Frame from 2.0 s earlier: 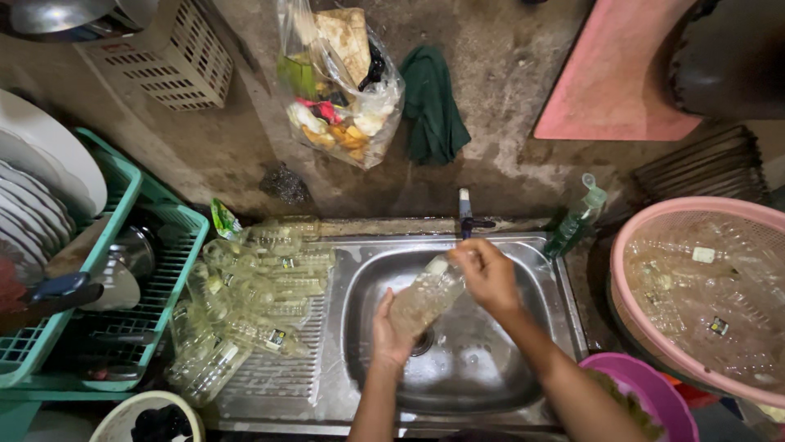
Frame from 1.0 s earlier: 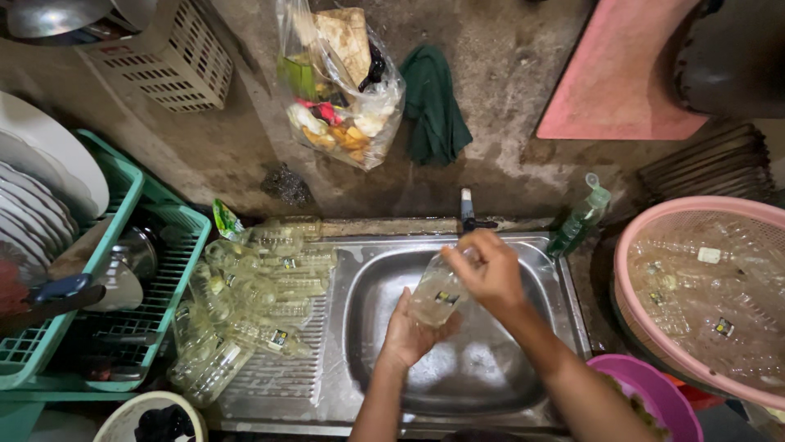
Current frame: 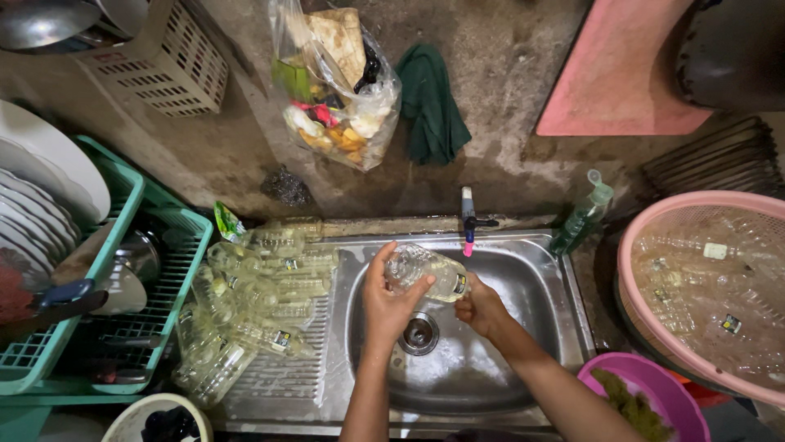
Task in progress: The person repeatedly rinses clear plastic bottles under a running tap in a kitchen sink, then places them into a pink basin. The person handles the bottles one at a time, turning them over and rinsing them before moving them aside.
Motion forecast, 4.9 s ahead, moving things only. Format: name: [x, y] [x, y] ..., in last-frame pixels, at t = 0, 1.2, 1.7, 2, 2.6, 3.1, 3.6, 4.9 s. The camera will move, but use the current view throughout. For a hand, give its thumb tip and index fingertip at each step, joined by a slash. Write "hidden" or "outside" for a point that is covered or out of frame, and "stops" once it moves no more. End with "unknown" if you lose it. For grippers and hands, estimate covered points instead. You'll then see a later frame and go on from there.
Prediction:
clear plastic bottle: [428, 273] [453, 292] [475, 288] [464, 277] [447, 299] [468, 283] [465, 294] [428, 278]
dark tap handle: [485, 222] [495, 220] [491, 232] [484, 243] [484, 243] [484, 246] [493, 229] hidden
left hand: [432, 278]/[396, 244] [470, 292]/[440, 261] [486, 281]/[477, 257] [474, 266]/[466, 254] [429, 303]/[439, 312] [482, 300]/[464, 275] [474, 311]/[457, 277] [391, 280]/[418, 276]
right hand: [464, 272]/[461, 286] [489, 241]/[494, 228] [489, 241]/[491, 237] [496, 253]/[497, 245] [459, 275]/[467, 259] [474, 260]/[493, 244] [501, 234]/[512, 228] [455, 246]/[460, 230]

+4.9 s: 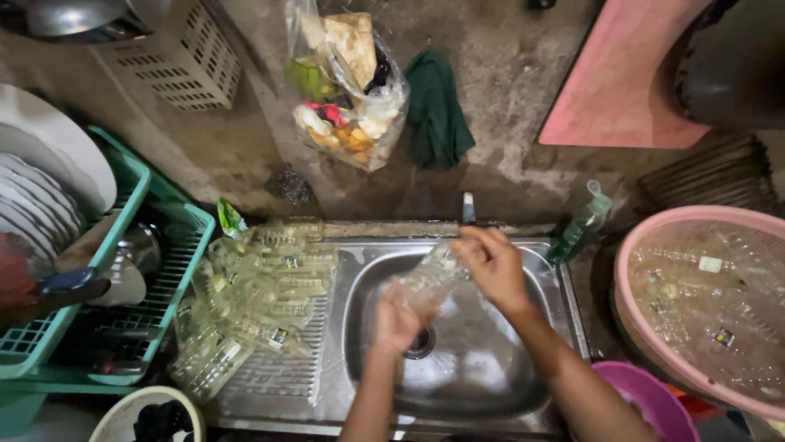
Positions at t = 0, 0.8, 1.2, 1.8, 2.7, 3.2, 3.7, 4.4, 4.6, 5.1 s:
clear plastic bottle: [430, 279] [436, 270] [433, 264] [434, 264] [681, 314] [721, 349] hidden hidden hidden hidden
left hand: [394, 280]/[420, 278] [439, 281]/[410, 241] [447, 271]/[412, 233] [452, 272]/[418, 234] [611, 284]/[596, 271] [666, 312]/[657, 300] [631, 314]/[622, 296] [345, 333]/[331, 325] [297, 349]/[289, 345] [266, 350]/[268, 352]
right hand: [458, 247]/[463, 232] [472, 270]/[458, 276] [454, 283]/[443, 287] [444, 284]/[434, 288] [727, 344]/[725, 336] [767, 388]/[767, 384] [686, 334]/[688, 323] [375, 325]/[372, 318] [332, 336]/[333, 329] [284, 347]/[289, 326]

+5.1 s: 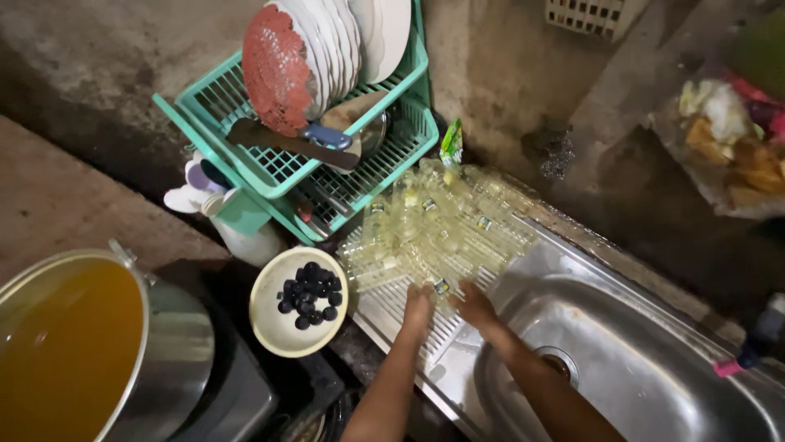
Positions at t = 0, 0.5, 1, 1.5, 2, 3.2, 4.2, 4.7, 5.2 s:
clear plastic bottle: [432, 275] [457, 292] [593, 372] [626, 379] [626, 352] [633, 364] [671, 418] [662, 415] [664, 411]
dark tap handle: [772, 350] [772, 350] [772, 350] [772, 350] [773, 379] outside stops
left hand: [429, 284]/[425, 283] [459, 294]/[437, 291] [582, 392]/[606, 344] [653, 395]/[635, 394] [656, 351]/[649, 358] [599, 315]/[624, 330] [703, 390]/[708, 377] [653, 435]/[652, 389] outside/[668, 411]
right hand: [446, 294]/[458, 278] [466, 315]/[480, 289] [631, 383]/[626, 369] [765, 404]/outside [767, 391]/[771, 391] [711, 384]/[690, 373] [671, 435]/[690, 408] [670, 426]/[693, 401] [672, 419]/[696, 398]

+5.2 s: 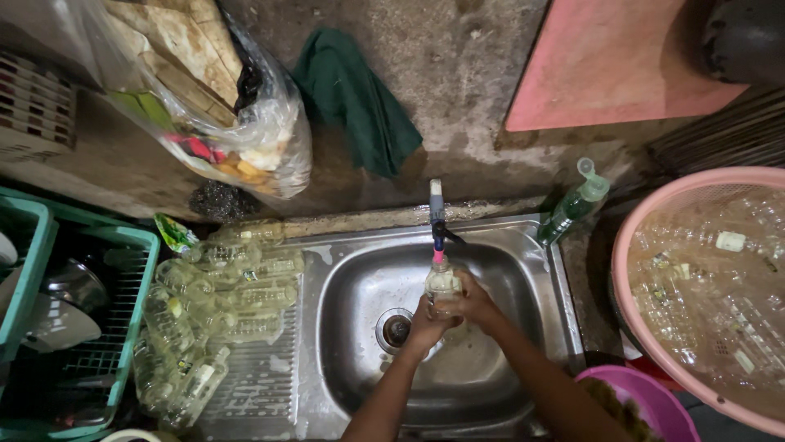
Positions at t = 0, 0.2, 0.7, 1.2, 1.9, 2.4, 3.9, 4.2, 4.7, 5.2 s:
clear plastic bottle: [444, 296] [445, 301] [445, 300] [442, 303] [412, 291] [412, 311] [402, 290] [401, 293] [408, 286] [470, 263]
left hand: [461, 320]/[442, 296] [461, 321]/[442, 296] [460, 322]/[442, 296] [456, 325]/[439, 294] [404, 315]/[382, 273] [385, 306]/[427, 313] [387, 290]/[373, 275] [397, 285]/[374, 276] [382, 277]/[375, 274] [431, 262]/[437, 265]
right hand: [438, 306]/[448, 272] [440, 294]/[447, 266] [438, 292]/[446, 257] [437, 274]/[442, 254] [446, 289]/[436, 279] [421, 275]/[416, 257] [443, 275]/[434, 277] [432, 279]/[427, 287] [450, 269]/[447, 276] [515, 240]/[518, 243]

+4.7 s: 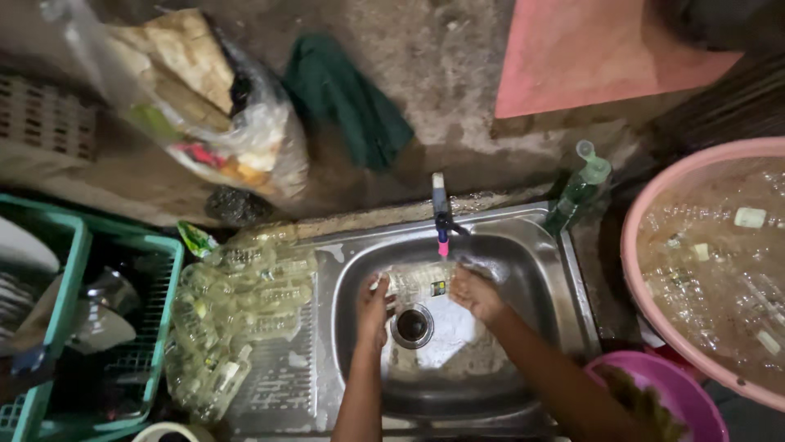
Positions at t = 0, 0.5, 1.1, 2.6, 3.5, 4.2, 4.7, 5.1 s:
clear plastic bottle: [415, 285] [477, 259] [441, 301] [447, 302] [420, 282] [403, 299] [413, 290] [430, 283]
left hand: [387, 277]/[382, 275] [438, 260]/[445, 263] [428, 324]/[432, 326] [432, 318]/[442, 316] [411, 305]/[388, 263] [371, 299]/[398, 286] [416, 308]/[386, 269] [432, 286]/[404, 256]
right hand: [458, 267]/[455, 274] [520, 235]/[523, 237] [438, 271]/[444, 257] [439, 263]/[444, 251] [449, 270]/[447, 264] [431, 253]/[430, 247] [437, 292]/[430, 292] [459, 296]/[453, 299]

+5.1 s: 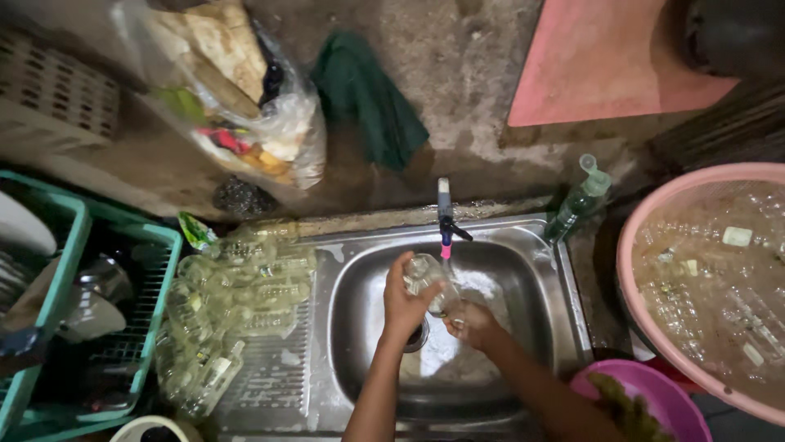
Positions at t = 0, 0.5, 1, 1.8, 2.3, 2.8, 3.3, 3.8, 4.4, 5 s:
clear plastic bottle: [432, 284] [466, 289] [422, 260] [407, 270] [472, 308] [547, 352] [775, 367] outside outside outside
left hand: [437, 285]/[411, 254] [463, 279]/[451, 265] [418, 267]/[393, 239] [411, 270]/[382, 239] [464, 307]/[445, 262] [523, 338]/[513, 291] [697, 348]/[691, 307] [732, 349]/[729, 308] [705, 339]/[703, 304] [546, 327]/[528, 290]
right hand: [458, 299]/[452, 302] [485, 314]/[487, 315] [463, 257]/[463, 251] [464, 237]/[473, 227] [459, 312]/[473, 265] [509, 348]/[529, 297] [711, 349]/[754, 329] outside [763, 336]/outside [562, 346]/[590, 312]

